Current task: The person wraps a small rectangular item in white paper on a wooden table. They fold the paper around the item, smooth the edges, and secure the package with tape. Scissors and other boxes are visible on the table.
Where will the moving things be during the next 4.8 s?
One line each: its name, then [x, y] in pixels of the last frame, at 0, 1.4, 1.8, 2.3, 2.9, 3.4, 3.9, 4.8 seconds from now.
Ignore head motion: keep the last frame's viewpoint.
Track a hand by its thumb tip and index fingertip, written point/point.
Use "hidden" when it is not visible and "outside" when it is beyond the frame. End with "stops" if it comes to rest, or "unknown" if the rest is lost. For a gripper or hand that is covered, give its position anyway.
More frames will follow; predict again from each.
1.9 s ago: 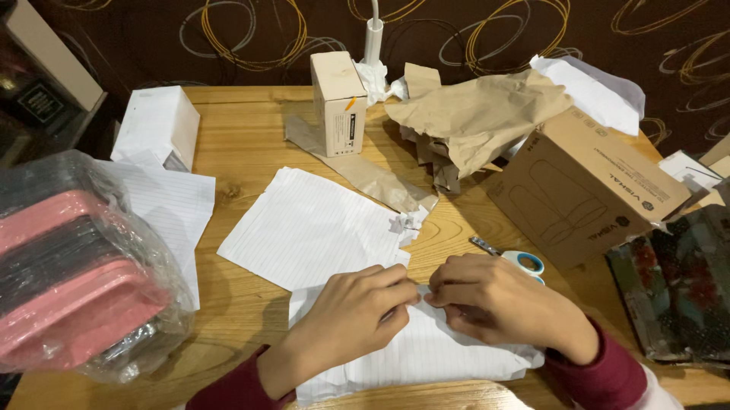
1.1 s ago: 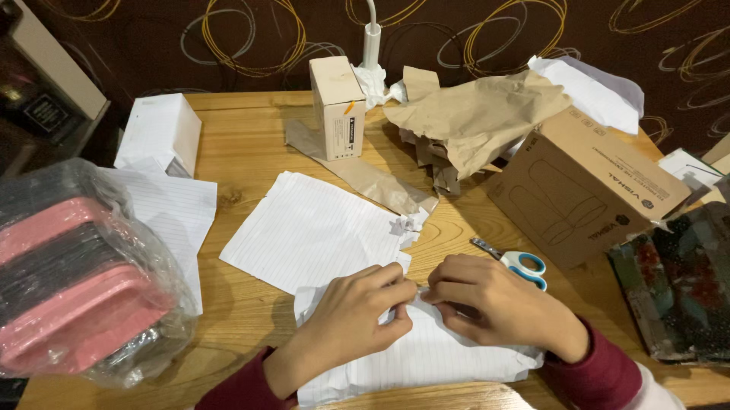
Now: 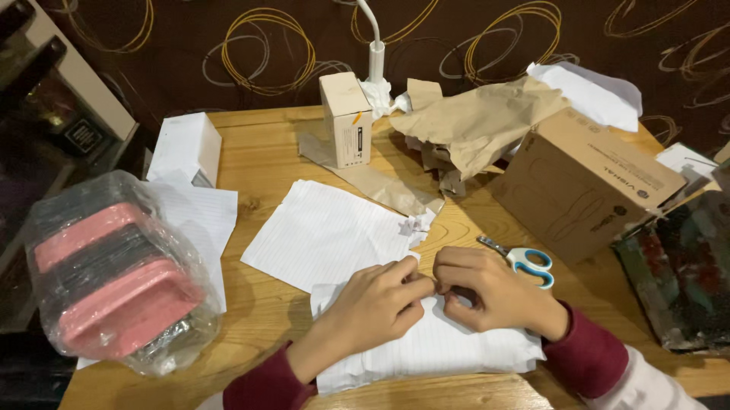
white paper-wrapped package: [427, 339] [402, 352] [406, 363] [402, 351] [405, 352] [407, 356] stops
left hand: [419, 305]/[426, 295] [354, 364]/[373, 323] outside/[388, 392] outside/[395, 385] outside/[401, 383] outside/[403, 383] outside/[401, 380] outside/[401, 385]
right hand: [449, 302]/[451, 293] outside/[420, 350] outside/[419, 398] outside/[409, 380] outside/[410, 402] outside outside outside

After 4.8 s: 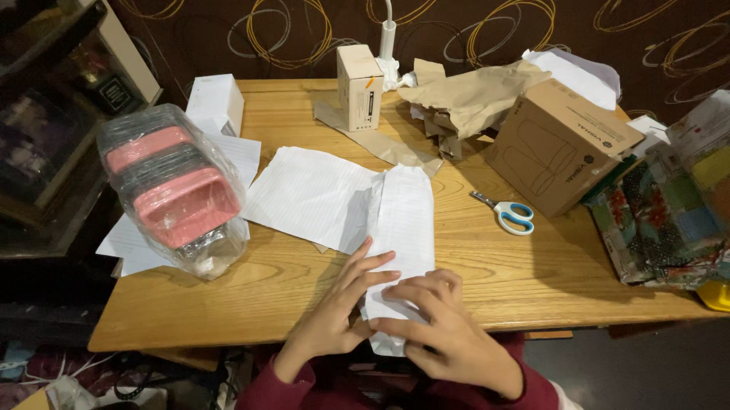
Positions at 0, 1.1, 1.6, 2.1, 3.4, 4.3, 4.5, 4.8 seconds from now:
white paper-wrapped package: [400, 255] [403, 252] [402, 252] [403, 252] [403, 249] [409, 242] stops
left hand: [388, 328]/[397, 276] [378, 315]/[396, 282] [384, 311]/[377, 307] [377, 309]/[363, 316] [375, 323]/[388, 312] [383, 325]/[385, 311] [379, 318]/[384, 306] [378, 315]/[387, 306]
right hand: [406, 344]/[378, 324] [421, 316]/[413, 285] [415, 319]/[404, 320] [423, 315]/[409, 309] [428, 329]/[405, 322] [408, 332]/[395, 308] [408, 324]/[404, 309] [407, 328]/[413, 308]

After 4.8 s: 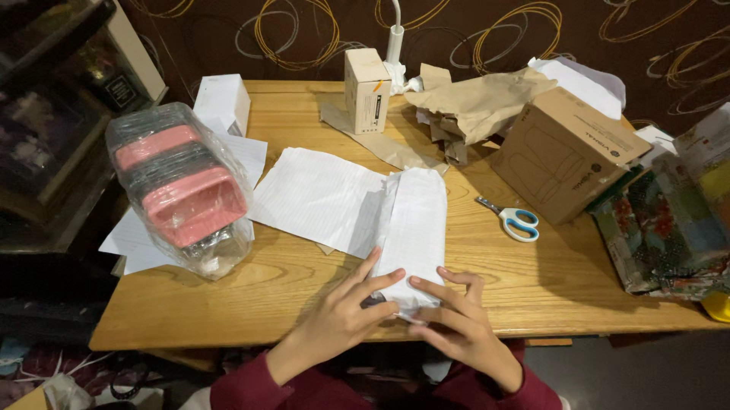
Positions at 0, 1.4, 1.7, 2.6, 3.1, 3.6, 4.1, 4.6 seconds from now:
white paper-wrapped package: [412, 244] [431, 227] [469, 206] [480, 195] [472, 192] [467, 197] stops
left hand: [381, 319]/[391, 310] [428, 297]/[440, 284] [477, 273]/[490, 253] [497, 261]/[506, 245] [478, 257]/[488, 242] [459, 261]/[472, 247] [467, 255]/[471, 245] [469, 258]/[466, 245]
right hand: [410, 333]/[417, 313] [448, 300]/[469, 302] [523, 263]/[536, 260] [595, 194]/[599, 193] [507, 268]/[510, 258] [485, 264]/[489, 251] [482, 258]/[488, 249] [480, 254]/[491, 223]

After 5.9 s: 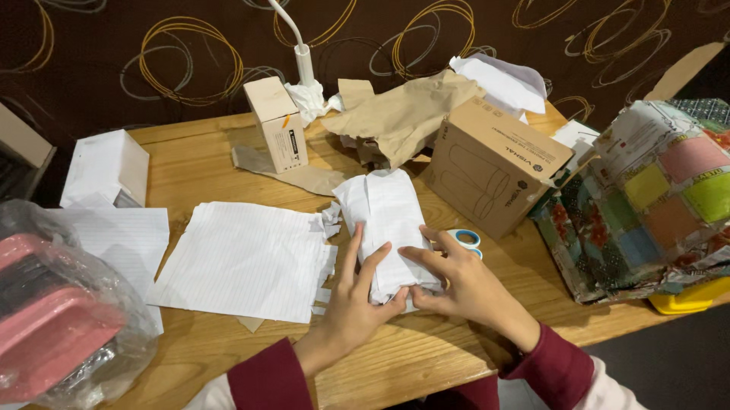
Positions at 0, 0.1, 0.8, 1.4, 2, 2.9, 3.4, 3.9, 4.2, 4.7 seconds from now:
white paper-wrapped package: [389, 235] [389, 237] [385, 250] [380, 278] [382, 279] [361, 289] [354, 290] [357, 297] stops
left hand: [405, 296]/[388, 246] [405, 295]/[388, 247] [386, 255]/[348, 219] [371, 332]/[320, 281] [352, 328]/[358, 284] [364, 327]/[363, 320] [367, 334]/[351, 302] [353, 335]/[366, 322] [361, 339]/[366, 328] [376, 339]/[373, 326]
right hand: [414, 294]/[403, 250] [413, 293]/[403, 250] [401, 258]/[411, 215] [391, 331]/[432, 243] [401, 341]/[402, 247] [364, 349]/[349, 295] [362, 342]/[350, 276] [375, 375]/[346, 256] [368, 383]/[349, 305] [351, 367]/[371, 333]

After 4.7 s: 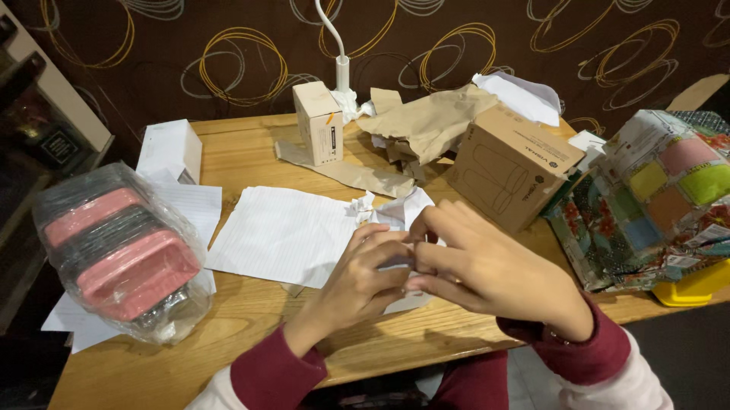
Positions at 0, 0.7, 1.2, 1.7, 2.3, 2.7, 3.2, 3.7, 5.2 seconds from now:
white paper-wrapped package: [407, 253] [404, 250] [405, 249] [384, 252] [369, 251] [371, 254] [380, 265] [373, 263] [376, 268]
left hand: [414, 298]/[413, 285] [406, 265]/[401, 259] [399, 242]/[384, 231] [379, 240]/[351, 187] [361, 236]/[336, 187] [359, 237]/[344, 208] [363, 263]/[360, 256] [348, 260]/[341, 249] [375, 265]/[368, 273]
right hand: [409, 295]/[425, 270] [427, 277]/[433, 239] [421, 243]/[432, 239] [401, 241]/[409, 239] [370, 228]/[361, 194] [383, 230]/[365, 217] [395, 256]/[388, 255] [387, 252]/[385, 248] [394, 259]/[385, 256]

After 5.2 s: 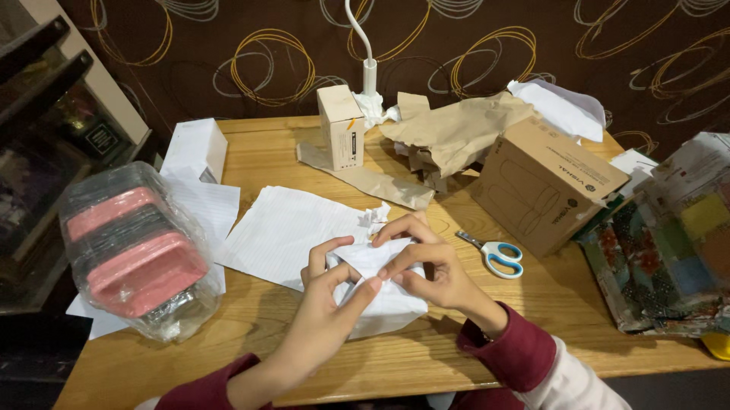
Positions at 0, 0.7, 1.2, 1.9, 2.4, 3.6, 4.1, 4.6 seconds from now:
white paper-wrapped package: [378, 289] [432, 284] [565, 298] [604, 308] [603, 305] [572, 297] [456, 296] [421, 300]
left hand: [377, 285]/[370, 293] [432, 288]/[424, 291] [566, 299]/[553, 302] [583, 309]/[583, 302] [582, 306]/[579, 300] [561, 300]/[562, 288] [460, 295]/[452, 290] [416, 299]/[412, 306]
right hand: [397, 281]/[387, 277] [441, 286]/[455, 281] [592, 303]/[602, 310] [642, 318]/[650, 324] [645, 314]/[647, 320] [602, 307]/[608, 310] [475, 295]/[485, 296] [455, 303]/[452, 299]

